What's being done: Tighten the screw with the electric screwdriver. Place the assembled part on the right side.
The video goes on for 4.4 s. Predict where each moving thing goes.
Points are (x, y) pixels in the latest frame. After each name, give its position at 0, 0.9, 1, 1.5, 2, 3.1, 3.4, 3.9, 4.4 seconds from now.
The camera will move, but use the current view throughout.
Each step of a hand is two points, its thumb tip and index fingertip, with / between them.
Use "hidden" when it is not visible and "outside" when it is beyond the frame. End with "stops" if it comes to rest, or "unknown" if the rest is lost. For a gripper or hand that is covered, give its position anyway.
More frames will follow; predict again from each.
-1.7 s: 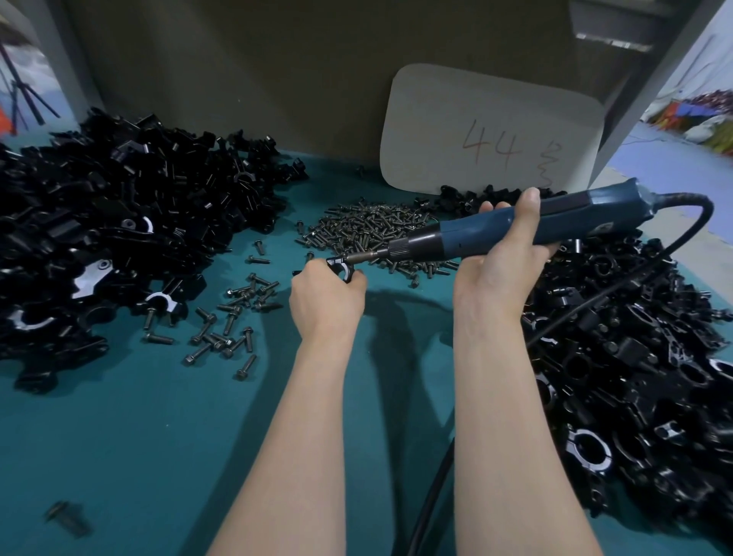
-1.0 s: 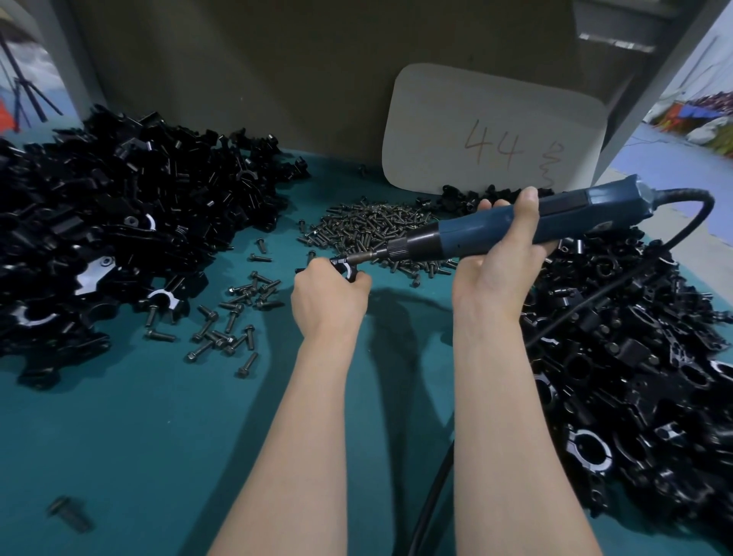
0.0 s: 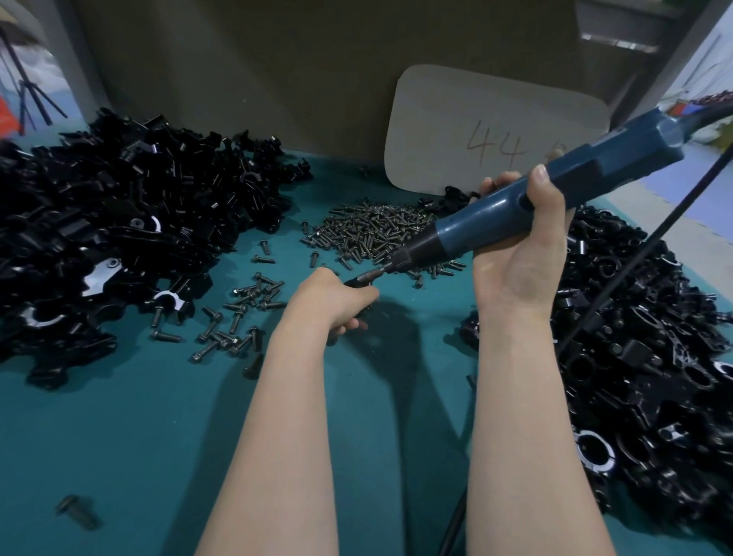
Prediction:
blue electric screwdriver: (518, 207) (517, 202) (515, 203) (511, 184) (504, 182) (511, 177) (516, 206) (436, 280) (431, 285)
assembled black ring clamp: (349, 287) (331, 257) (331, 257) (326, 258) (326, 260) (332, 258) (336, 371) (405, 467) (405, 467)
left hand: (371, 293)/(357, 303) (334, 242)/(339, 254) (336, 243)/(341, 252) (332, 247)/(338, 257) (331, 250)/(337, 261) (342, 248)/(350, 261) (343, 275)/(339, 297) (375, 261)/(376, 277) (394, 292)/(394, 289)
right hand: (524, 173)/(537, 159) (524, 165)/(554, 172) (521, 164)/(554, 173) (486, 158)/(543, 155) (471, 162)/(522, 155) (490, 160)/(511, 142) (550, 154)/(519, 147) (441, 257)/(515, 242) (377, 371)/(408, 346)

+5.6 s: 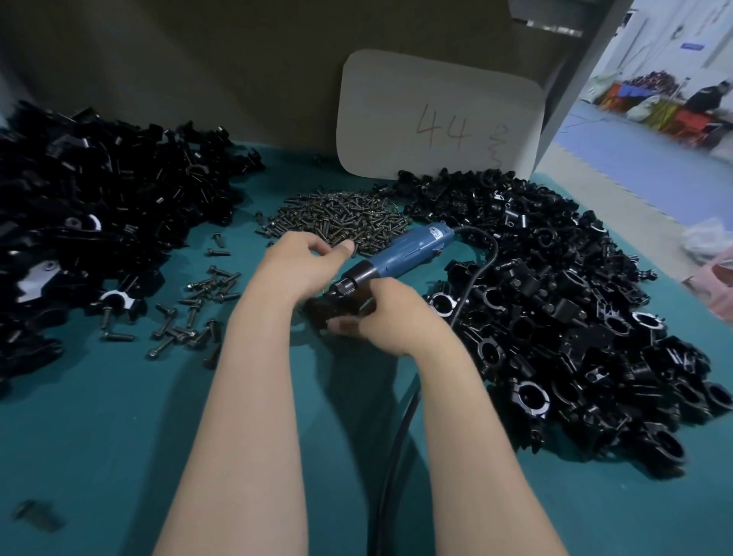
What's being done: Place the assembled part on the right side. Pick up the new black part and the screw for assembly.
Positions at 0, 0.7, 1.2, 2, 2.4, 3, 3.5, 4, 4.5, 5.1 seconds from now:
assembled black ring clamp: (341, 307) (608, 302) (553, 263) hidden hidden hidden hidden hidden hidden hidden
black clamp body: hidden hidden hidden hidden (225, 188) (221, 199) (355, 194) (368, 176) (361, 190) (324, 208)
left hand: (353, 235)/(340, 262) (612, 274)/(600, 279) (541, 226)/(543, 234) (141, 191)/(143, 183) (204, 183)/(200, 182) (202, 193)/(192, 199) (359, 183)/(356, 188) (385, 181)/(384, 171) (384, 175)/(386, 184) (323, 208)/(337, 211)
right hand: (325, 325)/(342, 311) (594, 291)/(630, 294) (543, 264)/(553, 244) (189, 222)/(190, 195) (249, 188)/(229, 181) (226, 206)/(226, 188) (411, 191)/(406, 179) (416, 211)/(435, 225) (427, 196)/(449, 215) (377, 214)/(371, 204)

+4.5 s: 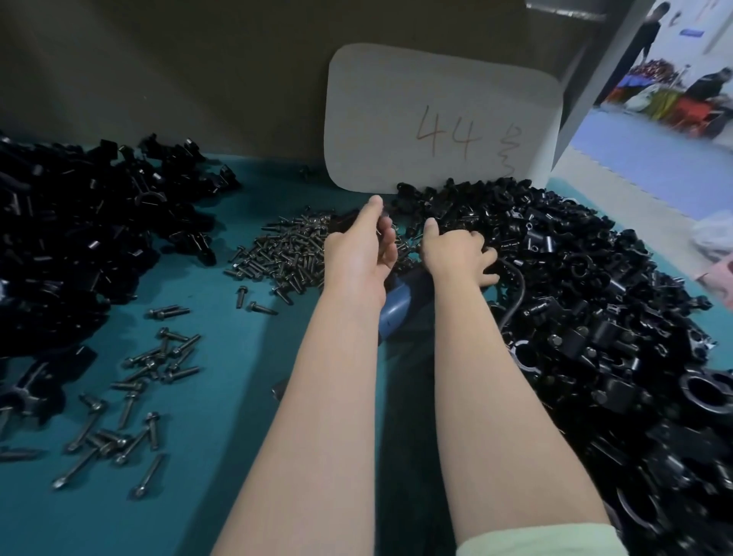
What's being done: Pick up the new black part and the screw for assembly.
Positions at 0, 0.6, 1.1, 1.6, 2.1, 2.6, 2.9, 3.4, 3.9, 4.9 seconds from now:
black clamp body: (353, 221) (303, 253) (287, 269) (275, 273) (293, 264) (308, 274) (278, 260) (276, 251) (298, 254) (229, 280)
black clamp cap: hidden (372, 261) (334, 270) (325, 267) (327, 264) (345, 244) (318, 269) (303, 247) (314, 241) (248, 286)
left hand: (382, 201)/(385, 214) (301, 254)/(320, 256) (297, 267)/(304, 258) (288, 259)/(285, 249) (275, 266)/(276, 236) (293, 277)/(317, 270) (290, 245)/(304, 248) (300, 250)/(290, 235) (317, 250)/(301, 226) (235, 270)/(249, 277)
right hand: (434, 218)/(460, 237) (374, 257)/(365, 248) (333, 267)/(331, 259) (343, 254)/(331, 243) (336, 260)/(330, 247) (355, 252)/(354, 237) (331, 289)/(297, 251) (322, 257)/(310, 237) (329, 257)/(322, 238) (317, 291)/(324, 267)

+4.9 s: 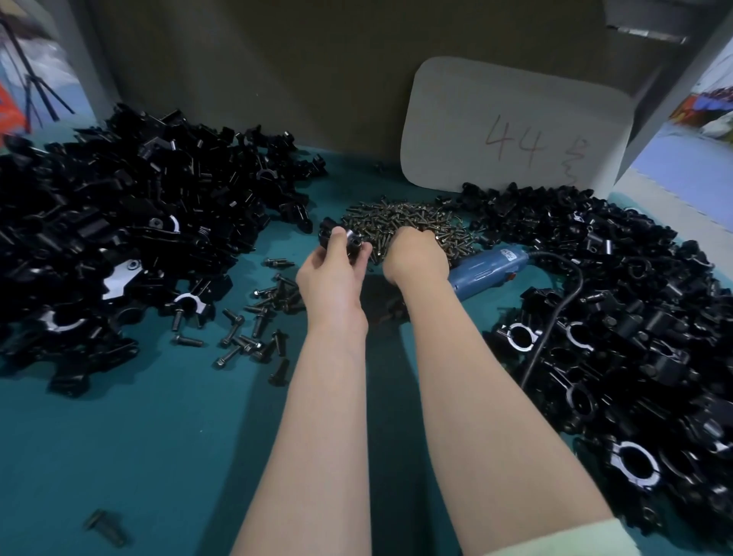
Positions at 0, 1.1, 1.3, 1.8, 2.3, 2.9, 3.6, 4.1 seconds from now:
black clamp body: (339, 237) (387, 243) (390, 245) (384, 254) (392, 256) (344, 243) (361, 237) (349, 238)
black clamp cap: (353, 244) hidden hidden hidden hidden (351, 245) (375, 244) (369, 245)
small metal screw: hidden (409, 239) (406, 240) (393, 241) (401, 241) (382, 230) (360, 216) (355, 216)
left hand: (345, 230)/(355, 237) (398, 237)/(375, 219) (399, 242)/(385, 237) (403, 240)/(392, 262) (405, 243)/(390, 267) (344, 228)/(348, 237) (369, 225)/(368, 228) (361, 219)/(368, 231)
right hand: (394, 262)/(400, 244) (421, 235)/(414, 236) (419, 234)/(412, 235) (402, 232)/(394, 232) (410, 225)/(413, 239) (397, 270)/(390, 262) (395, 229)/(399, 236) (384, 237)/(375, 238)

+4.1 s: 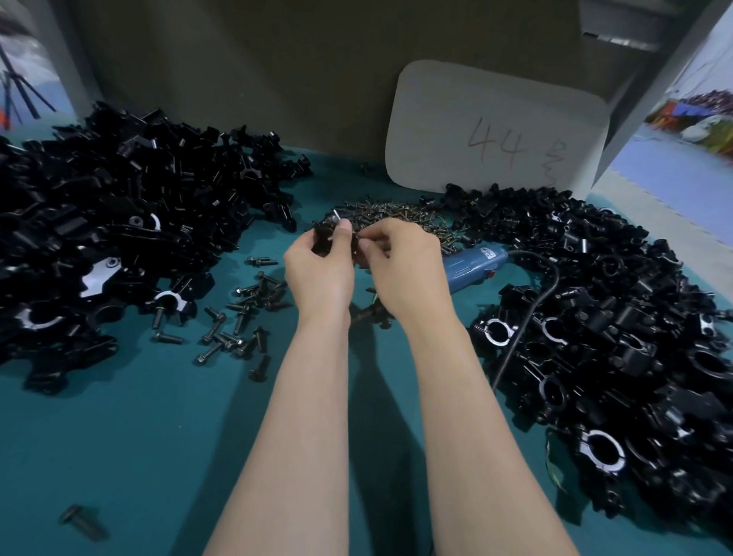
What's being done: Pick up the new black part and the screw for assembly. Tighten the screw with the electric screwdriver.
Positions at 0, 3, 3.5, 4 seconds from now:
blue electric screwdriver: (444, 276) hidden hidden (501, 220)
black clamp body: (331, 236) (333, 260) stops
small metal screw: (337, 214) (346, 253) stops
left hand: (342, 217)/(349, 229) (346, 259)/(327, 272) (349, 262)/(334, 273) (349, 261)/(333, 273)

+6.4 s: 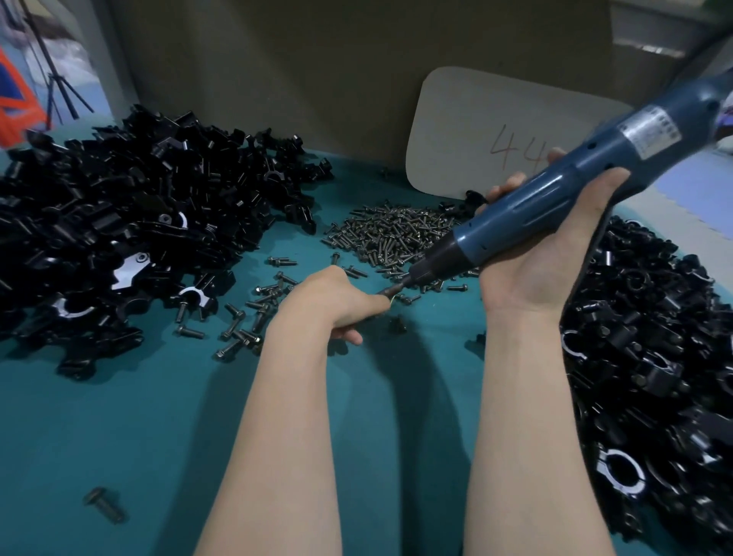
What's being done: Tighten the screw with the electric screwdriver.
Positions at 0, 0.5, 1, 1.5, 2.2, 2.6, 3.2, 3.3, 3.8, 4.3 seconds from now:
blue electric screwdriver: hidden hidden (521, 204) (507, 188) (499, 181) (495, 176) (496, 150) (513, 155) (466, 301) hidden
black clamp body: hidden (337, 254) (329, 249) (319, 249) (317, 251) (318, 252) (368, 287) (359, 280) (364, 236) (516, 249)
black clamp cap: hidden (348, 260) (345, 256) hidden hidden hidden hidden hidden (368, 240) (527, 251)
left hand: (381, 300)/(356, 310) (347, 240)/(348, 251) (338, 235)/(341, 247) (324, 232)/(324, 248) (323, 236)/(324, 249) (326, 237)/(329, 252) (372, 269)/(369, 283) (363, 269)/(359, 280) (384, 237)/(374, 208) (530, 245)/(536, 245)

